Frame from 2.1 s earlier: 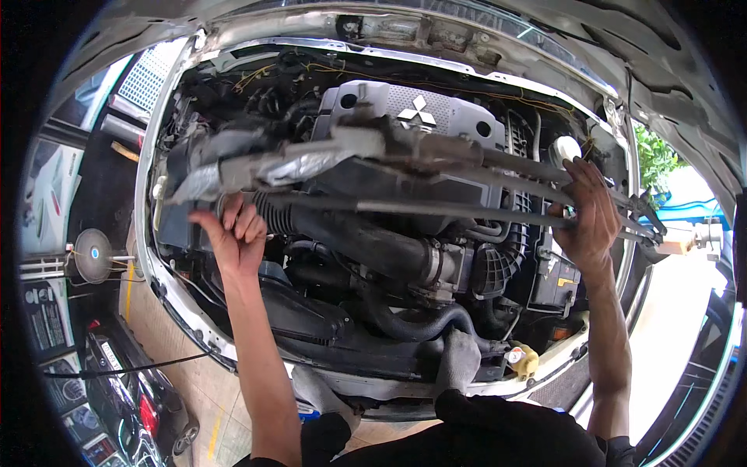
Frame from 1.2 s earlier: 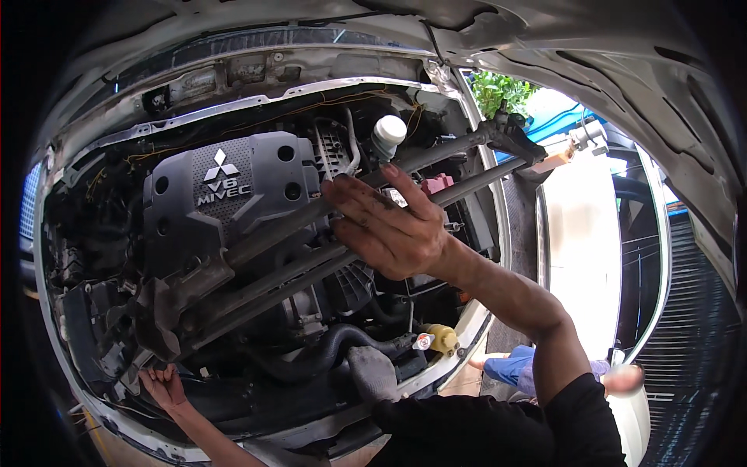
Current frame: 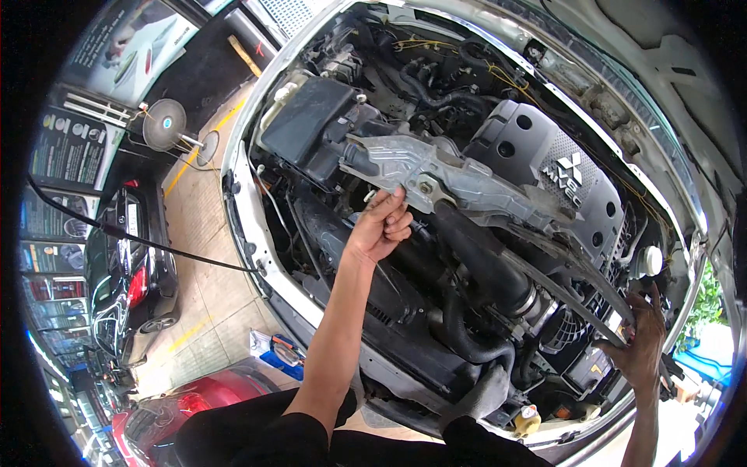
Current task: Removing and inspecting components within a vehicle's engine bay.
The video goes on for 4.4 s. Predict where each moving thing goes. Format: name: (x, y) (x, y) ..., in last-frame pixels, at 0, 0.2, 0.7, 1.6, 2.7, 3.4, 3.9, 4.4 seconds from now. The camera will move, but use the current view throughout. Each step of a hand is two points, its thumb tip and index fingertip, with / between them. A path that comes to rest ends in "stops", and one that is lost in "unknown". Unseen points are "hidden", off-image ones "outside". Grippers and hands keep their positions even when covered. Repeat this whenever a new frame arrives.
wiper motor and linkage assembly: (525, 212) (517, 212) (520, 244) (551, 175) (618, 143) (619, 121) (583, 96) (579, 109)
left hand: (395, 190)/(388, 207) (358, 186)/(362, 198) (354, 184)/(353, 192) (345, 176)/(352, 154) (483, 73)/(481, 76) (527, 69)/(518, 68) (524, 64)/(517, 65) (516, 70)/(513, 72)
right hand: (597, 344)/(629, 300) (593, 358)/(620, 303) (584, 367)/(612, 326) (626, 211)/(636, 178) (652, 198)/(666, 178) (654, 190)/(666, 165) (596, 121)/(603, 75) (534, 86)/(551, 44)

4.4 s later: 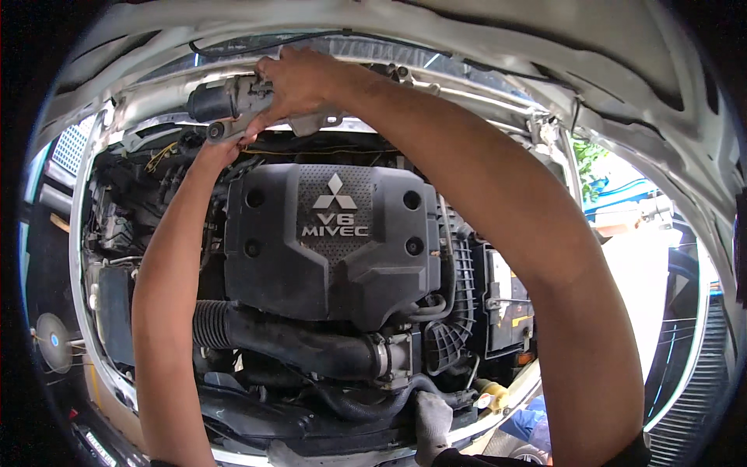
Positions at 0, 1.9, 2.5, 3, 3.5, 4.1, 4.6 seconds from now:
wiper motor and linkage assembly: (333, 111) (352, 101) (381, 91) (390, 94) (390, 94) (394, 94) (387, 91)
left hand: (252, 117)/(250, 121) (310, 159)/(303, 161) (313, 161)/(301, 164) (313, 161)/(301, 167) (312, 164)/(299, 171) (286, 124)/(284, 117) (281, 116)/(264, 124)
right hand: (255, 140)/(264, 65) (306, 100)/(309, 63) (305, 107)/(311, 72) (307, 109)/(308, 75) (382, 122)/(384, 120) (381, 111)/(416, 105) (374, 103)/(408, 101)

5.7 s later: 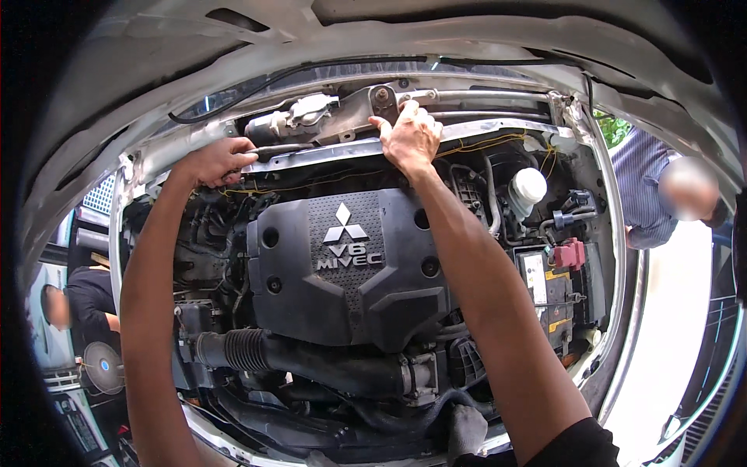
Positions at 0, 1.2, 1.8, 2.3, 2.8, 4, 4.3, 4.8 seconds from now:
gray corrugated cable with connector: (271, 149) (296, 140) (238, 170) (310, 156) (282, 180) (259, 227) (264, 223) (292, 192)
left hand: (258, 156)/(250, 163) (292, 152)/(281, 152) (212, 185)/(217, 176) (322, 158)/(312, 163) (320, 179)/(303, 187) (267, 246)/(270, 229) (267, 239)/(272, 218) (310, 194)/(331, 199)

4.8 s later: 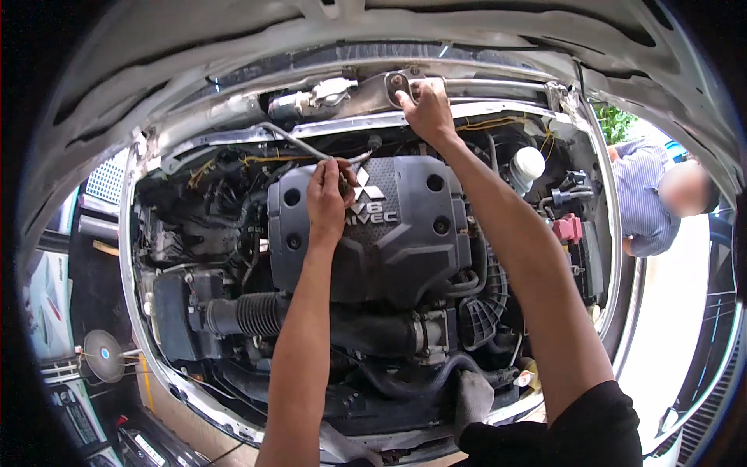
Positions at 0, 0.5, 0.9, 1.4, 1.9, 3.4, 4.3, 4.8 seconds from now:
wiper motor and linkage assembly: (394, 89) (400, 92) (400, 92) (400, 92) (398, 90) (402, 86) (407, 83) (411, 81)
handful of small bolts: (344, 184) (330, 211) (360, 208) (399, 204) hidden hidden hidden hidden
left hand: (333, 157)/(351, 163) (309, 170)/(334, 191) (343, 177)/(354, 188) (390, 166)/(410, 189) (392, 93)/(375, 90) (403, 80)/(378, 77) (401, 83)/(376, 70) (399, 79)/(381, 74)
right hand: (397, 95)/(415, 86) (326, 196)/(336, 189) (353, 209)/(352, 180) (425, 156)/(435, 150) (438, 86)/(445, 90) (425, 66)/(427, 59) (428, 73)/(423, 60) (425, 66)/(420, 55)

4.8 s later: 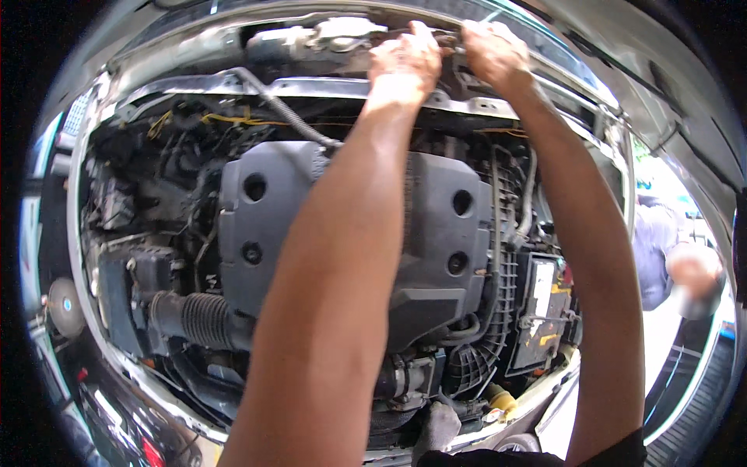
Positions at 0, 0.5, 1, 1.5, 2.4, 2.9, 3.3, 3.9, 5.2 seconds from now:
wiper motor and linkage assembly: (447, 54) (426, 58) (429, 55) (433, 56) (434, 57) (436, 56) (432, 54) (423, 56) (427, 59)
left hand: (431, 47)/(408, 35) (437, 51)/(401, 36) (429, 47)/(399, 34) (429, 50)/(405, 33) (420, 46)/(401, 32) (430, 48)/(405, 30) (420, 47)/(399, 27) (436, 51)/(398, 33) (257, 66)/(251, 64)
right hand: (466, 41)/(463, 27) (447, 47)/(456, 45) (445, 40)/(447, 34) (453, 49)/(460, 51) (454, 42)/(461, 41) (457, 44)/(460, 46) (456, 46)/(461, 50) (460, 58)/(478, 57) (466, 73)/(478, 58)

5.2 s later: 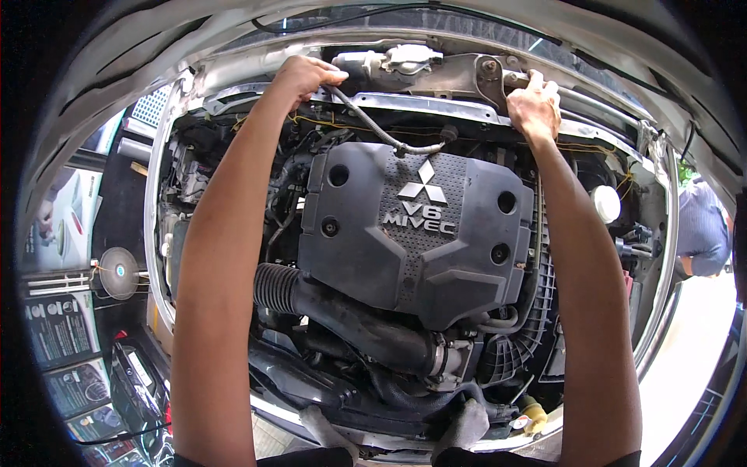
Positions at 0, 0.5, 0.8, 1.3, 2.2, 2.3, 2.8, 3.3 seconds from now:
left hand: (344, 77)/(339, 75) (353, 89)/(342, 81) (352, 89)/(343, 79) (340, 80)/(335, 74) (340, 76)/(336, 71) (343, 74)/(339, 70) (342, 81)/(335, 73) (364, 122)/(354, 134)

